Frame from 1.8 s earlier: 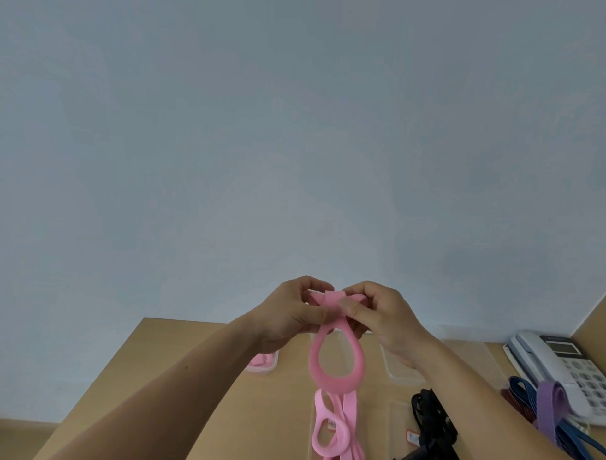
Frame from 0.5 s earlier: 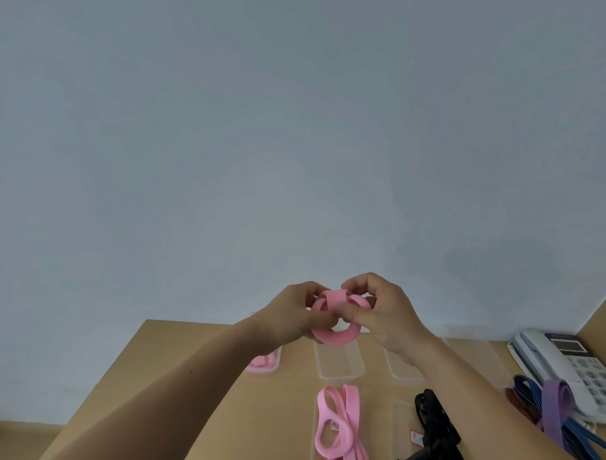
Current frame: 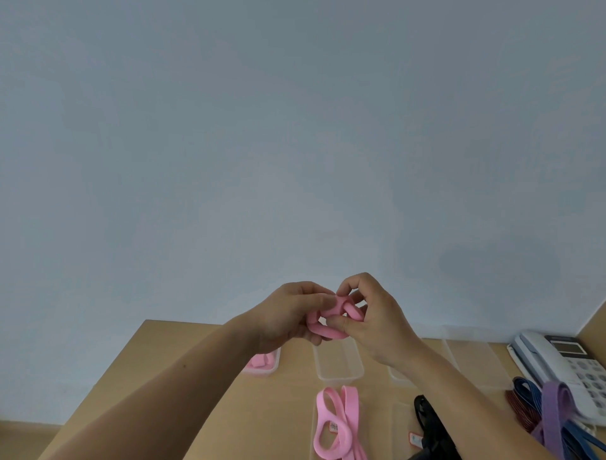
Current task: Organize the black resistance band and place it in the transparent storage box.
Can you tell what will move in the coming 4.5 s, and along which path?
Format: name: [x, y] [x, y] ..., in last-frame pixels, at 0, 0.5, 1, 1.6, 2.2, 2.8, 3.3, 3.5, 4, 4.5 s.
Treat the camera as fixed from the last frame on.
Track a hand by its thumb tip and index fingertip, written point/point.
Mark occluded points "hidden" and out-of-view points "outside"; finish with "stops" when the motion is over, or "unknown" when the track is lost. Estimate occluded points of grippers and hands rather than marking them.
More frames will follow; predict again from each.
pink resistance band with loop handles: [337, 312] [330, 301] [330, 305] [327, 304] [316, 298] [295, 298] [294, 297] [296, 295] [303, 311] [302, 303]
left hand: [333, 300]/[339, 306] [335, 314]/[330, 292] [323, 294]/[335, 304] [321, 296]/[333, 303] [311, 287]/[317, 302] [288, 285]/[301, 298] [285, 285]/[301, 297] [288, 285]/[305, 295] [298, 297]/[313, 306] [297, 292]/[311, 301]
right hand: [327, 319]/[340, 297] [337, 293]/[334, 287] [355, 296]/[339, 289] [347, 303]/[346, 298] [334, 290]/[339, 293] [314, 291]/[308, 288] [318, 289]/[307, 291] [319, 286]/[308, 288] [321, 311]/[319, 311] [327, 299]/[321, 292]

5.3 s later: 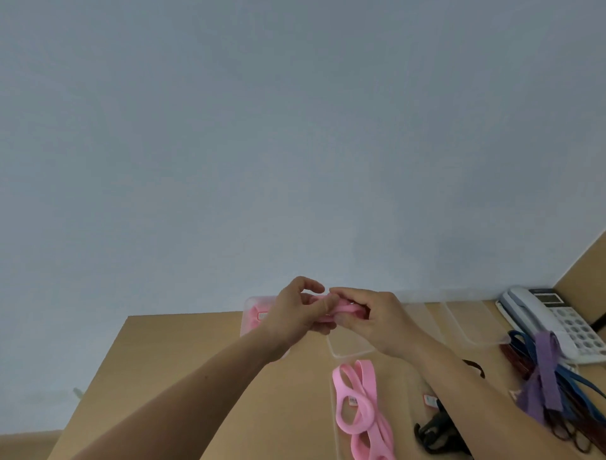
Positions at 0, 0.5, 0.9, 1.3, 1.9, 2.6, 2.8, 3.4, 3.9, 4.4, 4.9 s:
pink resistance band with loop handles: [345, 307] [354, 290] [340, 313] [334, 309] [336, 318] [338, 314] [338, 314] [339, 310] [342, 319] stops
pink resistance band with loop handles: [356, 394] [356, 394] [356, 394] [356, 394] [356, 394] [356, 394] [356, 394] [356, 394] [356, 394] [355, 392] [370, 395]
left hand: [335, 297]/[324, 293] [343, 291]/[342, 289] [333, 313]/[329, 307] [326, 318]/[325, 313] [326, 324]/[327, 323] [323, 328]/[329, 320] [327, 328]/[331, 319] [330, 316]/[328, 301] [333, 341]/[329, 318] [326, 419]/[326, 388] [365, 350]/[355, 327]
right hand: [334, 316]/[327, 293] [356, 295]/[349, 277] [346, 312]/[333, 307] [332, 307]/[337, 313] [341, 314]/[335, 310] [357, 323]/[351, 314] [356, 330]/[348, 316] [353, 314]/[346, 306] [358, 333]/[350, 324] [359, 426]/[352, 416] [374, 333]/[361, 338]

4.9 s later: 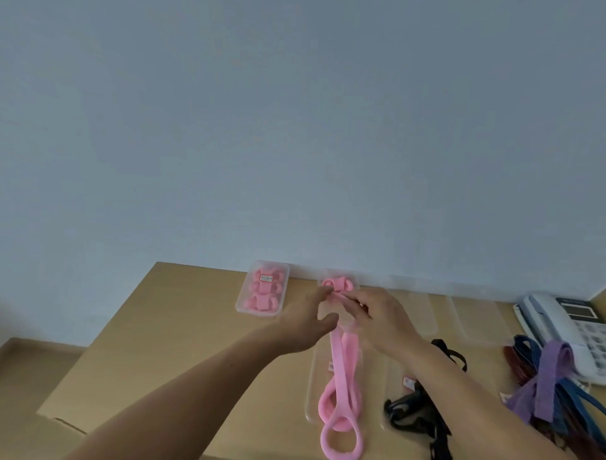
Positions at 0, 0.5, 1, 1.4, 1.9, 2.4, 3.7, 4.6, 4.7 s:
pink resistance band with loop handles: [338, 356] [341, 333] [358, 335] [354, 346] [371, 330] [356, 306] [367, 305] [356, 294] [353, 298]
left hand: [336, 313]/[335, 293] [368, 251]/[372, 269] [364, 230]/[374, 249] [386, 251]/[376, 274] [372, 250]/[373, 258] [366, 256]/[365, 256] [380, 267]/[371, 261] [363, 258]/[361, 246] [364, 260]/[356, 246]
right hand: [342, 296]/[334, 301] [374, 234]/[365, 241] [389, 223]/[378, 250] [388, 245]/[390, 248] [376, 255]/[383, 253] [375, 249]/[374, 259] [381, 259]/[384, 255] [375, 249]/[372, 257] [369, 249]/[371, 255]

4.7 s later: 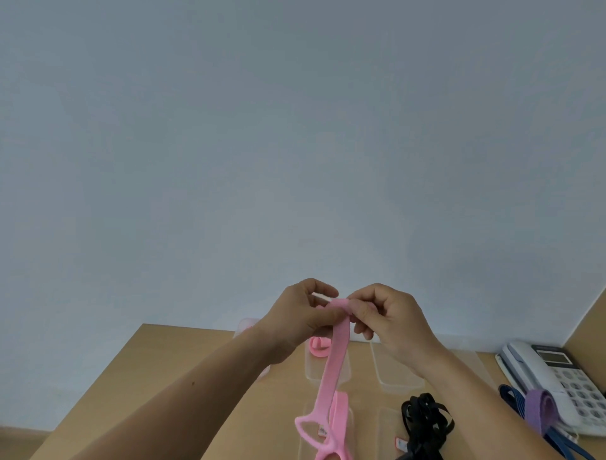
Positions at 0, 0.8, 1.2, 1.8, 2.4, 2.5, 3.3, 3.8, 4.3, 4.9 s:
pink resistance band with loop handles: [336, 351] [345, 349] [347, 350] [340, 341] [345, 345] [348, 342] [348, 335] [340, 332] [344, 330] [345, 319]
left hand: [342, 312]/[334, 300] [350, 318]/[345, 303] [346, 329]/[344, 318] [349, 312]/[342, 299] [341, 320]/[339, 313] [347, 314]/[349, 313] [345, 324]/[342, 326] [345, 320]/[338, 307] [340, 329]/[335, 320] [344, 323]/[342, 309]
right hand: [344, 302]/[347, 308] [354, 305]/[351, 311] [351, 320]/[349, 309] [347, 299]/[347, 309] [345, 311]/[345, 296] [344, 313]/[347, 295] [347, 311]/[349, 300] [345, 320]/[347, 300] [343, 311]/[343, 301] [351, 306]/[350, 302]

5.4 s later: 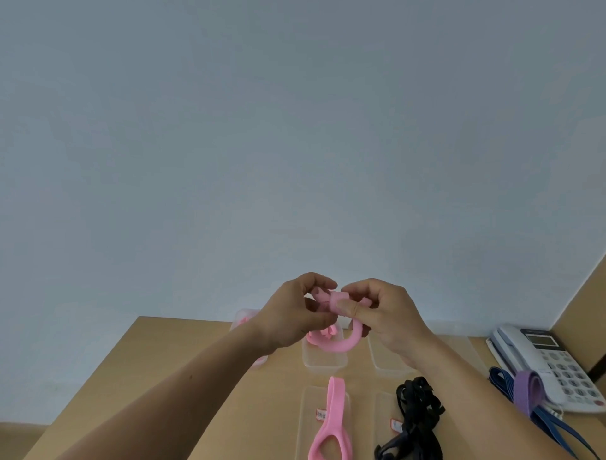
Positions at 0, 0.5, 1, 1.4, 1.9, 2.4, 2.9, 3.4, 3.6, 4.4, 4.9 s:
pink resistance band with loop handles: [339, 305] [339, 308] [334, 310] [333, 304] [301, 308] [322, 324] [321, 344] stops
left hand: [333, 318]/[335, 294] [337, 307]/[335, 302] [333, 319]/[332, 297] [326, 310]/[328, 301] [297, 314]/[290, 304] [317, 325]/[314, 322] [309, 343]/[313, 341] [312, 351]/[314, 348] [312, 350]/[315, 345] [301, 338]/[309, 328] [296, 402]/[307, 384]
right hand: [333, 303]/[339, 296] [334, 321]/[340, 297] [339, 295]/[340, 299] [326, 307]/[334, 293] [303, 317]/[299, 301] [320, 329]/[315, 319] [326, 341]/[320, 339] [335, 358]/[331, 346] [337, 362]/[333, 348] [333, 349]/[329, 338] [333, 430]/[341, 432]

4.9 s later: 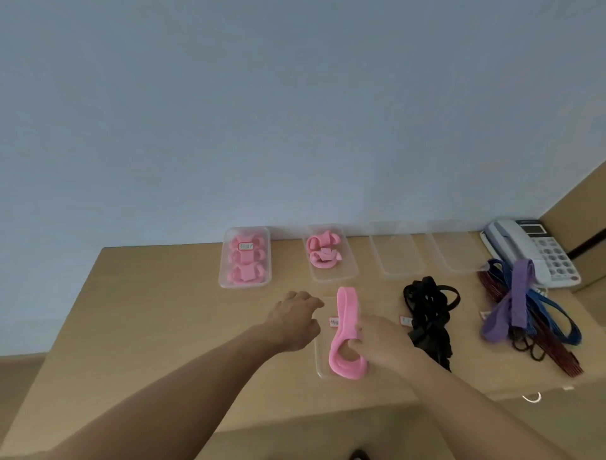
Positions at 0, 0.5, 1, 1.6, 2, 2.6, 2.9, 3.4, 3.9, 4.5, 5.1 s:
pink resistance band with loop handles: [347, 330] [344, 326] [377, 307] [391, 298] [380, 302] [413, 293] [394, 297] [393, 284] [374, 294] [398, 271] [392, 281]
left hand: [313, 319]/[321, 299] [325, 337]/[331, 311] [386, 230]/[380, 248] [421, 186]/[416, 205] [432, 204]/[409, 207] [420, 211]/[414, 228] [420, 203]/[419, 220] [403, 221]/[410, 220] [403, 221]/[397, 219] [404, 212]/[397, 216] [406, 215]/[405, 223]
right hand: [352, 336]/[358, 336] [349, 344]/[349, 349] [390, 224]/[386, 236] [424, 191]/[426, 185] [441, 180]/[426, 215] [426, 206]/[431, 205] [424, 207]/[428, 205] [447, 180]/[421, 207] [416, 218]/[428, 217] [417, 211]/[431, 210] [413, 217]/[430, 211]

